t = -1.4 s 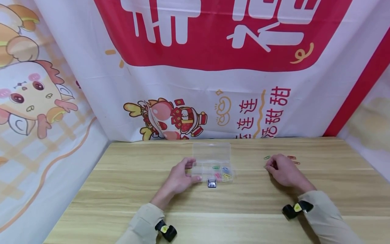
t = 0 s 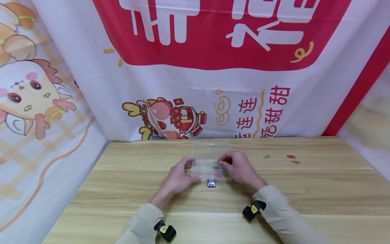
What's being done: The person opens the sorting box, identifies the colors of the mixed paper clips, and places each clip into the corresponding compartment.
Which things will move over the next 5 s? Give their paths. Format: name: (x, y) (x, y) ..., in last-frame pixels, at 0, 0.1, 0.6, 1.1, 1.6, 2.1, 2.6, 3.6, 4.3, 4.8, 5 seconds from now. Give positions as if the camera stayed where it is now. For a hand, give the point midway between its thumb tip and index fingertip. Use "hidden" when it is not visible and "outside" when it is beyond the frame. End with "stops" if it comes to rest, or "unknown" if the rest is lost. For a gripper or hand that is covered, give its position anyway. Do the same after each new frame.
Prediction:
green paper clip: (266, 157) (266, 157) (266, 157) (266, 157) (265, 157) (265, 158) (255, 153) (221, 159) (215, 164) hidden hidden
right hand: (215, 163) (215, 163) (241, 151) (262, 150) (262, 156) (262, 158) (253, 153) (220, 160) (214, 164) (223, 159) (237, 154)

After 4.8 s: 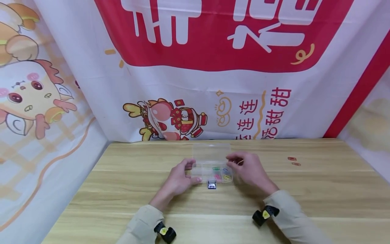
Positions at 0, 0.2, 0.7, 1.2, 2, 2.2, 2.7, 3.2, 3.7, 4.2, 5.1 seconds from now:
red paper clip: (292, 159) (292, 159) (292, 159) (292, 159) (291, 161) (291, 161) (290, 163) (290, 163) (281, 158) (255, 159) (211, 164)
right hand: (224, 161) (237, 156) (265, 150) (286, 158) (289, 163) (289, 163) (290, 165) (289, 164) (279, 159) (251, 157) (209, 165)

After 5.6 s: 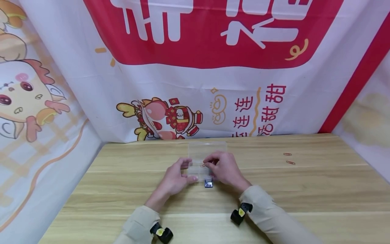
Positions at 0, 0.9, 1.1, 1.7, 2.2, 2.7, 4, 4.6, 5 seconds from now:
red paper clip: (291, 163) (291, 163) (291, 163) (291, 163) (288, 164) (287, 164) (267, 161) (232, 159) (217, 159)
right hand: (201, 164) (254, 154) (269, 155) (287, 164) (287, 165) (287, 166) (263, 160) (231, 158) (215, 160)

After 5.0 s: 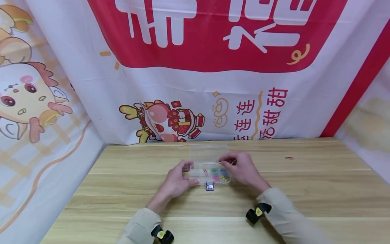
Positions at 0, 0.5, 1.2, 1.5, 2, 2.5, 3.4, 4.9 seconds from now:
red paper clip: (219, 162) (205, 167) hidden hidden hidden hidden hidden hidden
red paper clip: (289, 158) (289, 158) (289, 158) (289, 158) (289, 158) (288, 157) (282, 159) (204, 167)
right hand: (217, 162) (203, 167) (216, 162) (241, 156) (286, 157) (286, 157) (278, 160) (202, 166)

